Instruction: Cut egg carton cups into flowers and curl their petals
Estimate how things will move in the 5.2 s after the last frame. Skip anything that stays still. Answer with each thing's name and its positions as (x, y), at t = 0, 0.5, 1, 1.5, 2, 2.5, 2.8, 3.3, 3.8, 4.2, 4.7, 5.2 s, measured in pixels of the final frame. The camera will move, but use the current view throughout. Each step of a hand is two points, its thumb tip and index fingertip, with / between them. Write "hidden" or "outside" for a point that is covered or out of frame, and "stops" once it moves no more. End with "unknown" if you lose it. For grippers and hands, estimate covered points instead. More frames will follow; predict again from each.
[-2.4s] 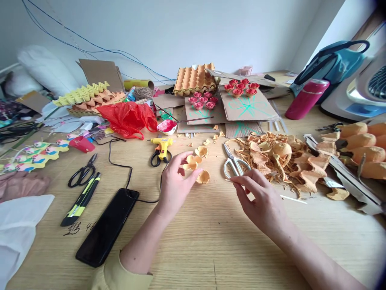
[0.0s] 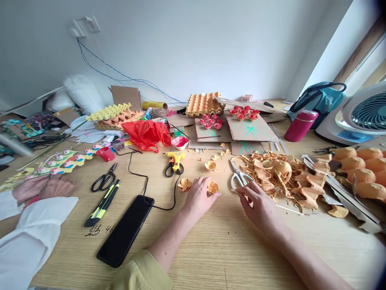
layered orange egg carton flower: (212, 188) (203, 171) (198, 168) stops
orange egg carton petal cup: (210, 165) (210, 165) (210, 165) (213, 165) (213, 166) (223, 185) (226, 193) (230, 200) (228, 200) (229, 202) stops
thin wooden stick: (234, 191) (235, 191) (234, 191) (234, 191) (236, 191) (239, 189) (236, 191) (235, 194) (229, 196) (228, 197) (228, 196) (226, 198)
left hand: (218, 193)/(213, 180) (205, 178)/(204, 167) (201, 174)/(201, 163) (212, 169)/(214, 172) (209, 170)/(212, 171) (218, 192)/(223, 193) (220, 198)/(226, 200) (234, 207)/(233, 191) (223, 198)/(231, 193) (223, 199)/(232, 192) (224, 199)/(233, 194) (228, 198)/(233, 198)
right hand: (240, 193)/(236, 193) (241, 194)/(236, 194) (242, 194)/(235, 194) (242, 194)/(236, 194) (241, 194)/(235, 194) (244, 192)/(239, 193) (241, 194)/(237, 193) (241, 196)/(235, 196) (237, 200)/(229, 197) (236, 201)/(229, 199) (237, 200)/(229, 199) (237, 201)/(231, 204)

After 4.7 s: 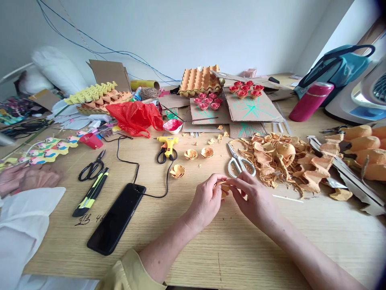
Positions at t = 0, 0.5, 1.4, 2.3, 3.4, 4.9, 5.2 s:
left hand: (219, 186)/(229, 181) (223, 185)/(229, 185) (222, 185)/(225, 187) (222, 186)/(224, 188) (223, 191)/(228, 188) (222, 188)/(225, 187) (223, 186)/(223, 187)

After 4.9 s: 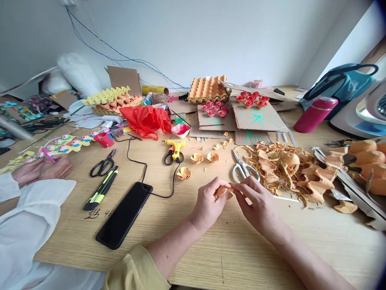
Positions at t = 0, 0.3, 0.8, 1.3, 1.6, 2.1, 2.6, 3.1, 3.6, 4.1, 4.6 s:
orange egg carton petal cup: (223, 193) (224, 193) (223, 193) (219, 185) (226, 188) (225, 189) (225, 194) stops
left hand: (227, 192)/(230, 191) (228, 190)/(228, 191) (226, 192)/(228, 192) (218, 185)/(222, 180) (225, 190)/(229, 184) (224, 190)/(230, 183) (227, 189)/(228, 185) (227, 190)/(229, 187) (227, 188)/(230, 189) (228, 189)/(230, 191) (229, 190)/(231, 192)

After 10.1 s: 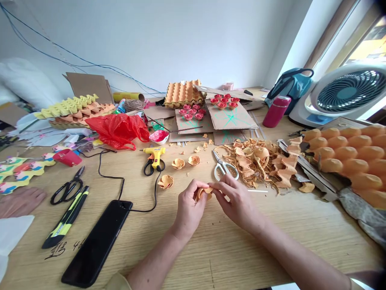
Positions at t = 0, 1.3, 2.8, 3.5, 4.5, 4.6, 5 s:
left hand: (205, 191)/(207, 191) (207, 190)/(206, 190) (204, 194)/(206, 186) (200, 195)/(205, 187) (200, 194)/(206, 184) stops

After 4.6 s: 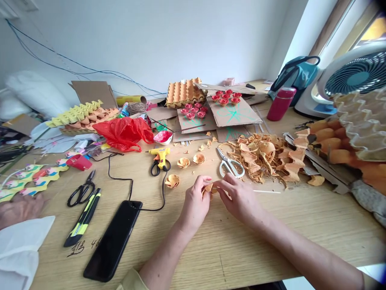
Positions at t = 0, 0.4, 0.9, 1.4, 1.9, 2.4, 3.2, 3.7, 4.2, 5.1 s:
left hand: (206, 191)/(212, 181) (206, 190)/(211, 180) (209, 189)/(211, 184) (207, 188)/(214, 185) (213, 189)/(214, 190) (213, 187)/(213, 189) stops

